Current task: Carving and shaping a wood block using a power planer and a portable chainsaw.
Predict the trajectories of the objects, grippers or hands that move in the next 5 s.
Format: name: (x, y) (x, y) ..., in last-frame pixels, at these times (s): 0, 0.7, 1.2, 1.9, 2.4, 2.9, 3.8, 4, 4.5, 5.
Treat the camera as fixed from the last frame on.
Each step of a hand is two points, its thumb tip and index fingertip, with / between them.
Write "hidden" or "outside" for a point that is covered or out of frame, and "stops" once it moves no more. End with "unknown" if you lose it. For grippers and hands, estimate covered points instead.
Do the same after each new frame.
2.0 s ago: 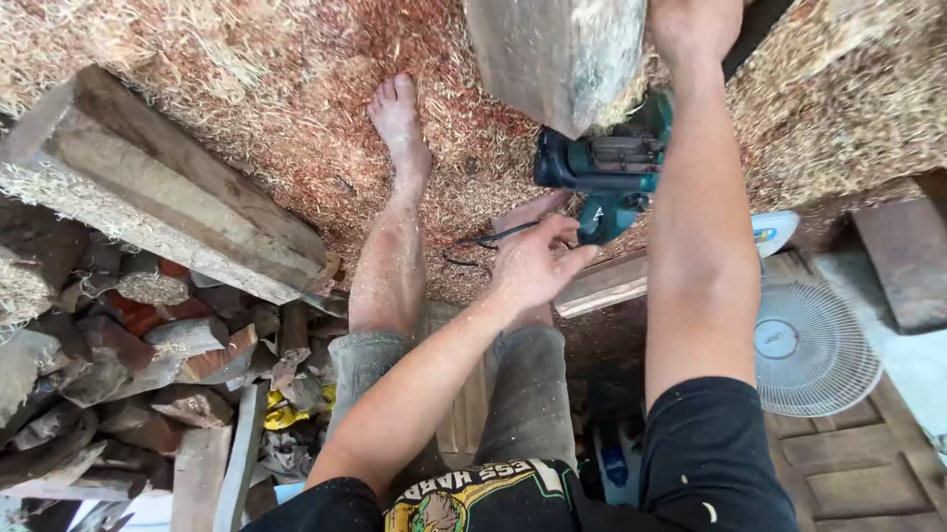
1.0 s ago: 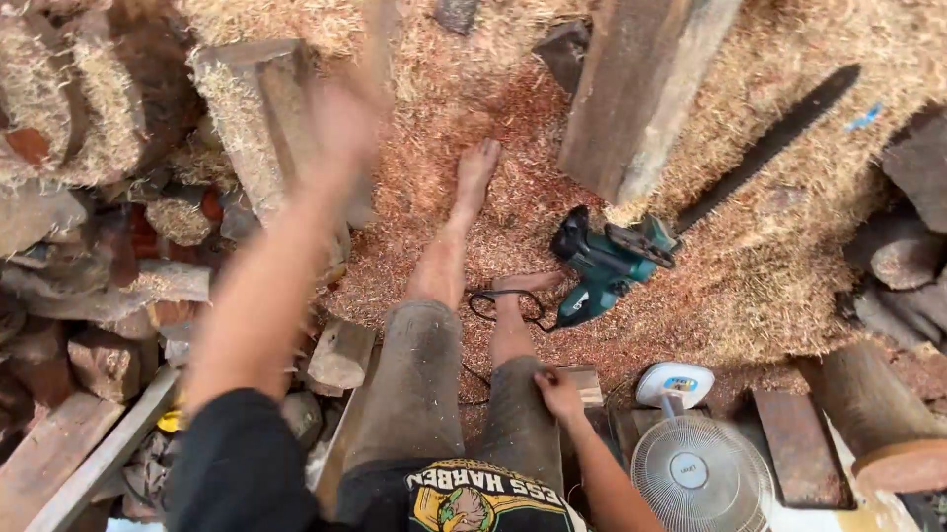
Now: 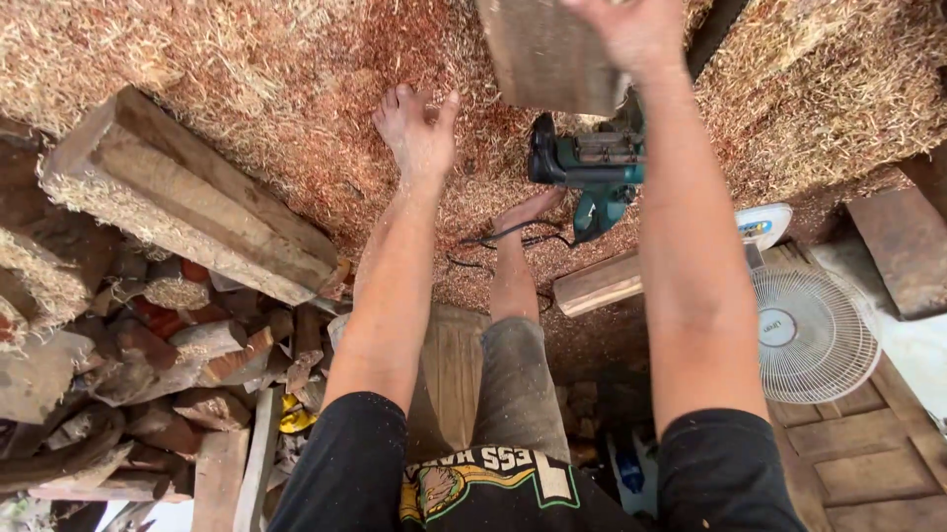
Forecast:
teal electric chainsaw: (595, 163) (595, 163) (595, 163) (595, 163) (595, 163) (595, 163) (630, 188) (638, 201) (630, 202) (621, 184)
faceted brown wood block: (547, 36) (616, 37) (598, 48) (538, 73) (490, 68) (523, 89) (599, 139) stops
left hand: (457, 98)/(423, 88) outside outside outside (406, 15)/(387, 6) (408, 5)/outside (608, 176)/(571, 141) (629, 184)/(590, 155) (640, 215)/(593, 187) (629, 187)/(582, 159)

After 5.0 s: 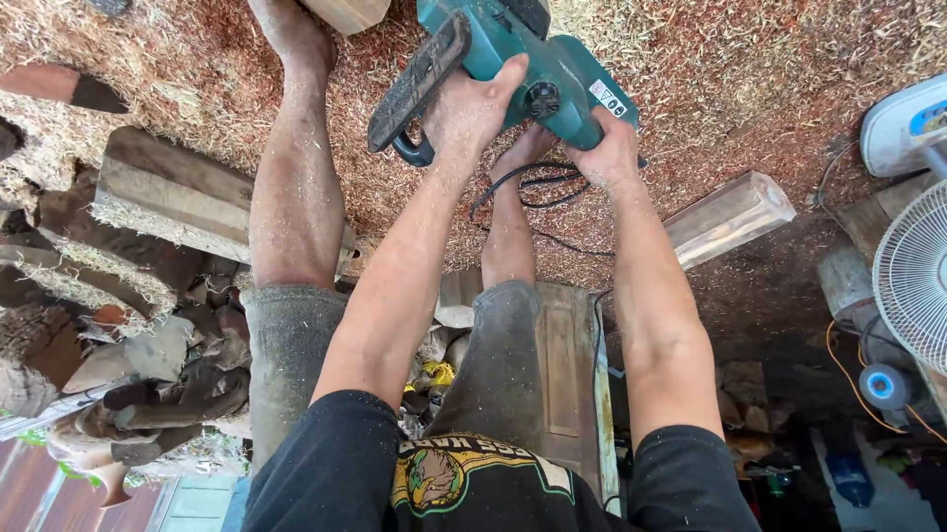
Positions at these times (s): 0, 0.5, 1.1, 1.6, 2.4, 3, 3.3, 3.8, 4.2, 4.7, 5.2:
teal electric chainsaw: (521, 66) (526, 72) (522, 73) (516, 76) (510, 75) (501, 75) (496, 78) (486, 82) stops
left hand: (523, 66)/(477, 54) (519, 61)/(464, 39) (513, 63)/(450, 38) (509, 64)/(466, 47) (500, 61)/(470, 67) (495, 61)/(464, 71) (492, 61)/(456, 62) (488, 58)/(447, 73) stops
right hand: (565, 146)/(581, 124) (569, 149)/(581, 126) (568, 156)/(580, 131) (566, 160)/(579, 133) (564, 161)/(575, 134) (560, 165)/(573, 141) (557, 167)/(571, 143) (558, 170)/(570, 143) (556, 174)/(567, 143) (552, 178)/(566, 149) (546, 177)/(562, 153)

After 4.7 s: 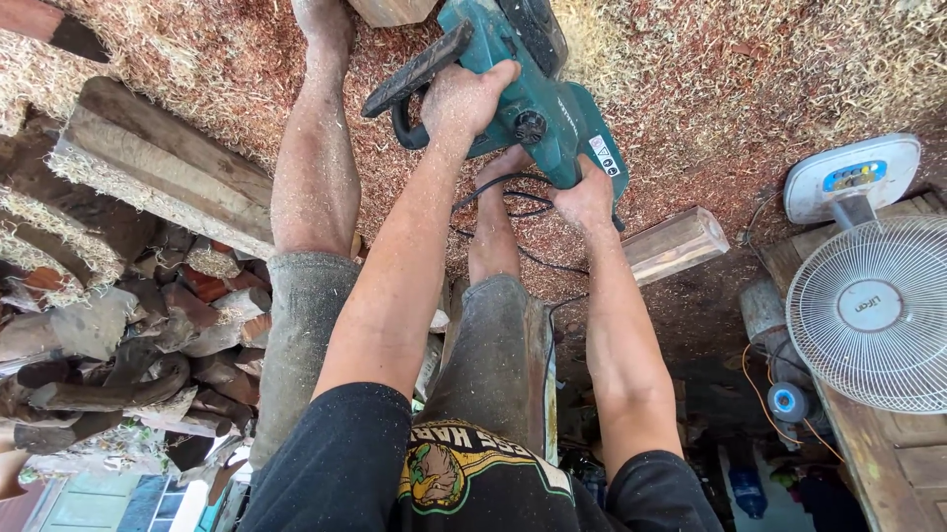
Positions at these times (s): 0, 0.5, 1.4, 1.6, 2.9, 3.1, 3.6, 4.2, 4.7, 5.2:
teal electric chainsaw: (527, 92) (527, 89) (524, 92) (524, 94) (526, 94) (525, 92) (527, 92) (533, 96) (519, 109) (474, 52)
left hand: (517, 70)/(473, 75) (515, 69)/(472, 74) (511, 70)/(472, 75) (511, 71)/(471, 78) (519, 71)/(483, 89) (520, 70)/(486, 83) (516, 69)/(484, 85) (524, 86)/(479, 82) (512, 85)/(462, 106) (456, 3)/(412, 31)
right hand: (551, 192)/(567, 167) (546, 190)/(563, 170) (545, 191)/(562, 170) (544, 193)/(564, 171) (555, 179)/(565, 153) (556, 174)/(565, 152) (549, 180)/(563, 159) (548, 189)/(567, 167) (539, 229)/(567, 218) (513, 179)/(537, 168)

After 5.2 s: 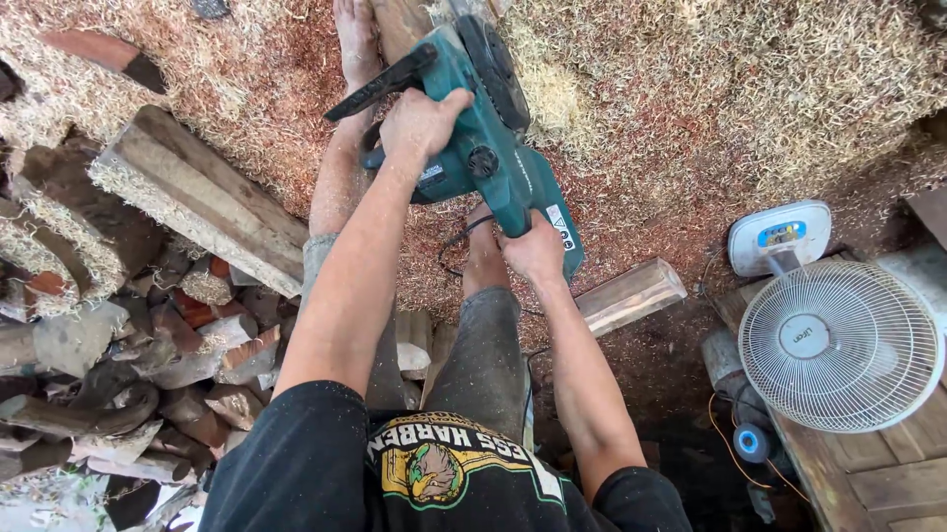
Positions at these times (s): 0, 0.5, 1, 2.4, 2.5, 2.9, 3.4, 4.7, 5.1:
teal electric chainsaw: (476, 133) (473, 120) (481, 142) (478, 144) (465, 143) (465, 156) (469, 159) (452, 145) (458, 176)
left hand: (468, 98)/(429, 114) (464, 78)/(427, 92) (475, 104)/(437, 114) (466, 91)/(430, 104) (453, 87)/(426, 95) (449, 107)/(406, 106) (458, 115)/(419, 117) (436, 96)/(405, 108) (442, 141)/(407, 147)
right hand: (501, 231)/(520, 224) (502, 226)/(521, 217) (513, 246)/(527, 233) (505, 260)/(520, 244) (496, 256)/(512, 241) (496, 264)/(509, 250) (501, 270)/(512, 256) (484, 254)/(502, 241) (468, 282)/(498, 267)

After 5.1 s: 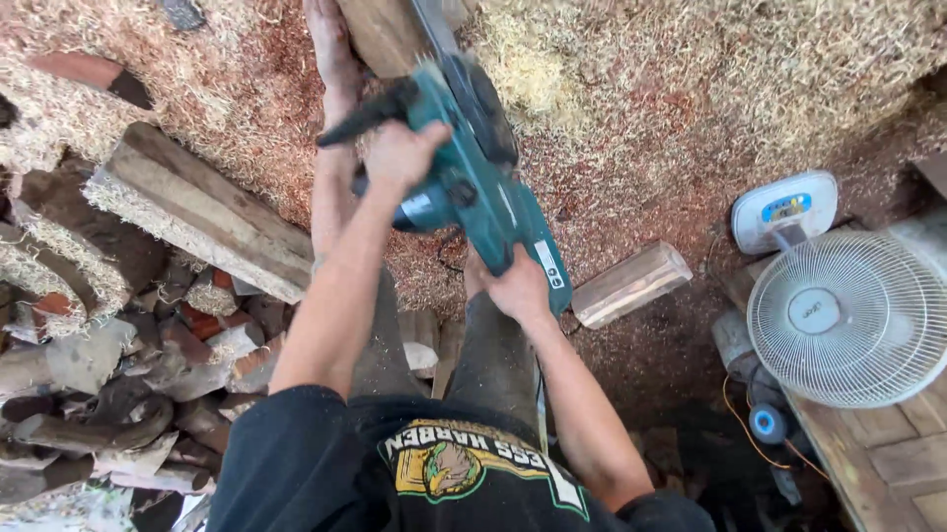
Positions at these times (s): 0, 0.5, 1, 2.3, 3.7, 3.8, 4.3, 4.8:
teal electric chainsaw: (462, 160) (512, 139) (526, 131) (537, 125) (503, 110) (499, 111) (549, 123) (606, 108)
left hand: (443, 124)/(409, 136) (476, 116)/(437, 123) (482, 117)/(449, 121) (476, 107)/(453, 124) (494, 97)/(458, 108) (490, 96)/(453, 108) (517, 121)/(476, 116) (592, 125)/(556, 127)
right hand: (480, 263)/(508, 247) (508, 218)/(525, 205) (523, 218)/(528, 201) (522, 222)/(529, 206) (528, 200)/(540, 186) (526, 196)/(538, 183) (547, 200)/(560, 181) (563, 198)/(593, 186)

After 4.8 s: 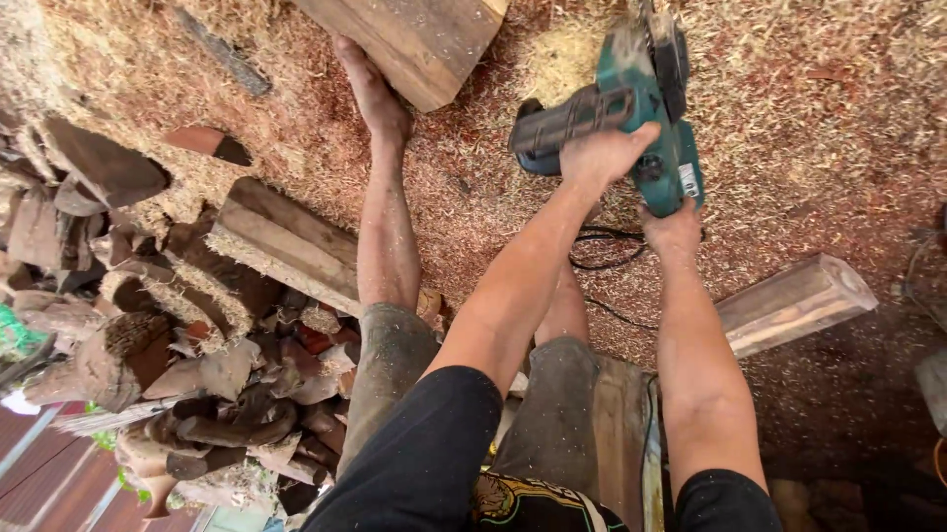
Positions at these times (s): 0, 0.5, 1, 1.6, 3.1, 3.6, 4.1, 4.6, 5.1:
teal electric chainsaw: (639, 126) (608, 107) (816, 11) stops
long pale wood strip: outside outside outside outside (445, 29) (522, 56) (514, 65) outside outside
left hand: (656, 129)/(617, 132) (625, 221)/(601, 193) (561, 266)/(551, 243) (464, 79)/(442, 13) (439, 158)/(408, 87) (536, 205)/(508, 117) (514, 223)/(478, 148) (414, 194)/(342, 91) (316, 156)/(285, 105)
right hand: (639, 209)/(681, 192) (641, 169)/(657, 148) outside (578, 72)/(583, 42) unknown

